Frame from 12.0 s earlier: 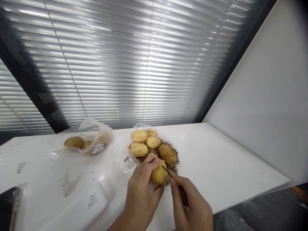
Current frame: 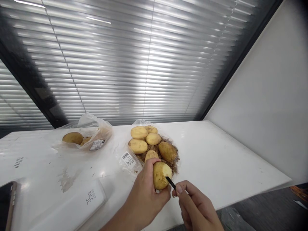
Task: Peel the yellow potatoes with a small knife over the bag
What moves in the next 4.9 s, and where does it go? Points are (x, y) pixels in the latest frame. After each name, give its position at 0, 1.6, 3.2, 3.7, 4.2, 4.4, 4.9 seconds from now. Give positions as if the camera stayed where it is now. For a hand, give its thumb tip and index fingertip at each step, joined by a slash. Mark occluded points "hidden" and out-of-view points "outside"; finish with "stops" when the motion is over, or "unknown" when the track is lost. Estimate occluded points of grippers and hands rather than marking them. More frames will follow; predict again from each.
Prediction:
partly peeled yellow potato: (162, 175) (163, 178) (160, 176) (161, 171) (159, 172) (156, 171) (150, 164)
small black knife: (173, 185) (173, 184) hidden (180, 177) (184, 181) (176, 175) (163, 169)
left hand: (164, 188)/(162, 164) (168, 190)/(164, 166) (182, 200)/(160, 165) (175, 181)/(163, 161) (157, 160)/(161, 166) (155, 155)/(159, 164) (148, 152)/(150, 151)

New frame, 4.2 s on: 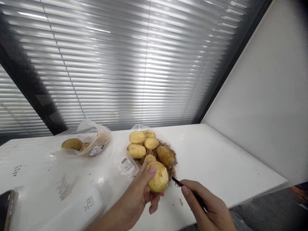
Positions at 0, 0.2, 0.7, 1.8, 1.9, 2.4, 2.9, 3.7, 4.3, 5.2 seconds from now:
partly peeled yellow potato: (157, 176) (154, 175) (148, 168) (152, 174) (153, 175) (156, 180) (159, 188) (160, 194) (162, 198) (165, 210)
small black knife: (181, 185) (174, 179) (161, 173) (162, 175) (163, 176) (165, 176) (170, 185) (171, 188) (172, 190) (176, 198)
left hand: (155, 164)/(159, 170) (153, 160)/(157, 168) (146, 156)/(148, 156) (149, 160)/(153, 160) (149, 160)/(153, 161) (151, 162)/(158, 165) (152, 162)/(163, 176) (157, 166)/(167, 183) (160, 169)/(170, 187) (165, 171)/(175, 201)
right hand: (181, 188)/(174, 188) (173, 180)/(169, 188) (163, 172)/(163, 188) (162, 174)/(161, 193) (163, 175)/(161, 194) (167, 175)/(169, 193) (170, 182)/(175, 202) (173, 186)/(178, 204) (173, 187)/(178, 206) (174, 195)/(181, 210)

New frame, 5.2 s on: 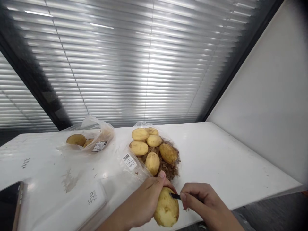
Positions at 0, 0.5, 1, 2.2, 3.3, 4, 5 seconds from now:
partly peeled yellow potato: (167, 207) (167, 212) (166, 216) (163, 220) (156, 178) (149, 162) (150, 167)
small black knife: (178, 196) (174, 198) (175, 203) (171, 206) (156, 161) (158, 149) (158, 157)
left hand: (167, 169)/(177, 199) (163, 168)/(182, 211) (163, 171)/(178, 213) (161, 171)/(175, 210) (160, 173)/(161, 166) (143, 147)/(154, 156) (149, 149)/(150, 162)
right hand: (176, 193)/(183, 209) (176, 195)/(182, 212) (175, 201)/(183, 215) (172, 207)/(181, 216) (157, 164)/(157, 165) (158, 148)/(160, 153) (157, 159)/(159, 161)

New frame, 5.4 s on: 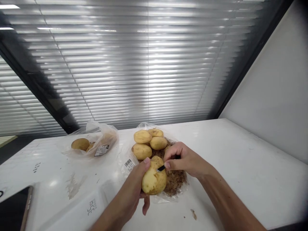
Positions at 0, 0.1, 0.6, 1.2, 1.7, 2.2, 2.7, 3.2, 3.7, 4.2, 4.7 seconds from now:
small black knife: (163, 167) (163, 169) (165, 169) (162, 168) (163, 169) (161, 170) (165, 171) (164, 171) (165, 172) (164, 173) (163, 174)
left hand: (152, 157)/(155, 170) (154, 158)/(156, 170) (151, 159)/(152, 175) (149, 158)/(151, 175) (150, 158)/(152, 173) (151, 158)/(152, 173) (150, 158)/(151, 174) (151, 157)/(152, 174) (152, 157)/(152, 175) (150, 157)/(151, 176) (148, 156)/(148, 174)
right hand: (163, 168)/(166, 172) (164, 169)/(167, 173) (166, 169)/(166, 169) (162, 171)/(163, 167) (162, 169)/(165, 170) (161, 172)/(166, 173) (163, 172)/(168, 172) (163, 173)/(168, 173) stops

